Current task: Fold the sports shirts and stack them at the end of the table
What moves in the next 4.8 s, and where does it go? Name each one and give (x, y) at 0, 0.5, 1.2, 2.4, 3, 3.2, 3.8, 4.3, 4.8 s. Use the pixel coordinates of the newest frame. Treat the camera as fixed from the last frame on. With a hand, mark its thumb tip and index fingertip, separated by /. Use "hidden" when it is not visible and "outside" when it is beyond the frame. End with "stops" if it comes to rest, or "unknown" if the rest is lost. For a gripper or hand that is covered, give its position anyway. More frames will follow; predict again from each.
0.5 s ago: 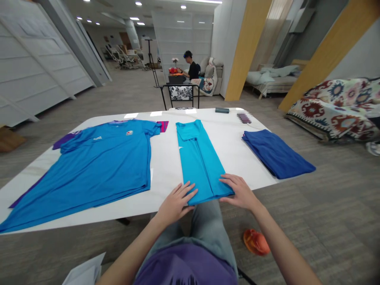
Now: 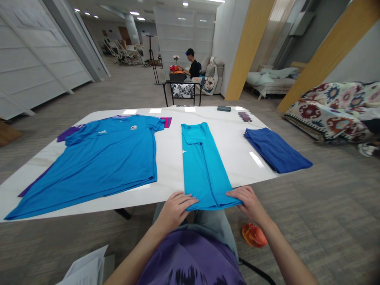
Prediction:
turquoise shirt with white print: (204, 166) (202, 156) (200, 154) (299, 142) (274, 147) (277, 146) (279, 149) stops
blue sports shirt: (104, 161) (104, 161) (104, 161) (104, 161) (104, 161) (104, 161) (100, 153) (105, 157) (106, 153)
left hand: (190, 209)/(200, 203) (183, 142)/(183, 144) (193, 137)/(189, 132) (277, 117)/(267, 111) (270, 146)/(264, 137) (252, 151)/(251, 138) (148, 175)/(145, 168) (137, 168)/(140, 166) (130, 168)/(131, 161)
right hand: (237, 201)/(226, 195) (222, 143)/(222, 145) (201, 136)/(205, 131) (310, 110)/(308, 112) (272, 138)/(276, 135) (272, 139)/(276, 135) (193, 133)/(196, 133) (155, 118)/(159, 117) (156, 113)/(158, 114)

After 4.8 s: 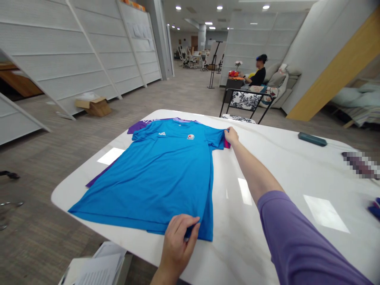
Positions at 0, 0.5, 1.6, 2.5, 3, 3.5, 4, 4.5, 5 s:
blue sports shirt: (166, 174) (172, 176) (274, 229) (264, 201) (284, 209) (320, 232) (324, 255) (303, 234) (298, 227)
left hand: (196, 229)/(202, 221) (213, 249)/(226, 247) outside (271, 146)/(264, 137) (253, 149)/(248, 138) outside/(283, 258) (244, 189)/(238, 179) (230, 146)/(227, 146) (229, 153)/(223, 148)
right hand: (225, 130)/(226, 131) (220, 132)/(221, 128) (333, 171)/(335, 165) (289, 150)/(294, 145) (332, 167)/(337, 162) outside outside outside/(236, 265) outside

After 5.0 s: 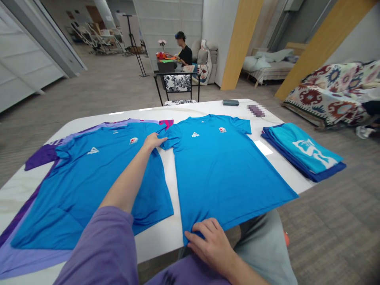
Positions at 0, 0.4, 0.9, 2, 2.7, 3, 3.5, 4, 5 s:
blue sports shirt: (221, 168) (226, 165) (244, 163) (241, 159) (234, 165) (233, 163) (236, 164) (245, 164) (243, 168)
left hand: (167, 138)/(160, 136) (165, 128)/(163, 132) (210, 102)/(206, 103) (198, 116)/(196, 116) (195, 117)/(194, 117) (195, 117)/(193, 117) (197, 117)/(195, 113) (223, 143)/(213, 133) (263, 128)/(256, 125)
right hand: (190, 245)/(185, 234) (214, 230)/(206, 223) (262, 217)/(266, 202) (231, 210)/(224, 194) (220, 117)/(220, 116) (218, 117)/(220, 117) (224, 152)/(220, 143) (235, 219)/(233, 184) (300, 191)/(302, 196)

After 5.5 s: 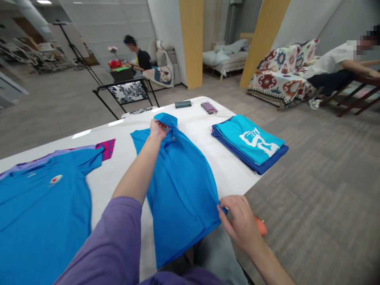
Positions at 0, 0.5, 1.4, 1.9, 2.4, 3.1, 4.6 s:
blue sports shirt: (178, 186) (174, 186) (176, 190) (177, 187) (175, 190) (172, 181) (159, 206)
left hand: (163, 116)/(166, 121) (143, 138)/(136, 136) (159, 123)/(157, 123) (168, 121)/(165, 123) (162, 127)/(160, 124) (165, 247)/(165, 210) outside
right hand: (220, 210)/(219, 209) (196, 243)/(187, 241) (188, 197)/(187, 189) (189, 198)/(188, 190) (188, 199)/(189, 189) (188, 212)/(188, 201) (167, 282)/(164, 271)

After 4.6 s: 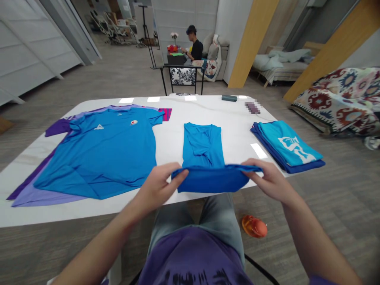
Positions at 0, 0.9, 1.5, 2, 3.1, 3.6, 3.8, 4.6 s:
blue sports shirt: (205, 161) (204, 148) (229, 136) (328, 139) (284, 140) stops
blue sports shirt: (107, 153) (107, 153) (107, 153) (107, 153) (107, 153) (110, 153) (117, 155) (156, 162)
left hand: (187, 172)/(178, 183) (193, 127)/(185, 125) (226, 119)/(220, 118) (297, 113)/(290, 111) (147, 181)/(141, 174) (146, 180)/(144, 175) (144, 177)/(143, 177) (196, 206)/(191, 204)
right hand: (244, 172)/(239, 171) (213, 128)/(220, 127) (259, 120)/(258, 117) (323, 109)/(327, 107) unknown

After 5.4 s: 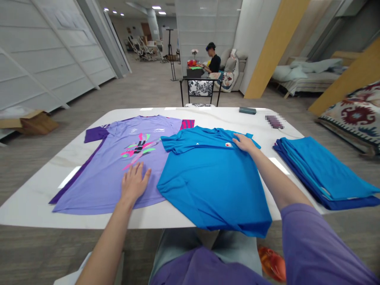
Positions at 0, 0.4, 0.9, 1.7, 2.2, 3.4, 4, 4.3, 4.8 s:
blue sports shirt: (214, 176) (218, 176) (217, 173) (224, 164) (229, 173) (215, 176) (214, 171) (212, 167) (217, 154)
left hand: (149, 171)/(144, 163) (137, 171)/(130, 164) (207, 132)/(203, 127) (189, 193)/(190, 191) (200, 187)/(199, 176) (191, 133)/(190, 129) (201, 124)/(200, 121) (209, 123)/(207, 118) (193, 174)/(195, 156)
right hand: (234, 139)/(234, 135) (230, 136)/(235, 130) (227, 134)/(231, 127) (257, 202)/(258, 182) (257, 157)/(257, 151) (237, 129)/(239, 126) (224, 122)/(226, 119) (220, 121)/(224, 116) (235, 183)/(238, 163)

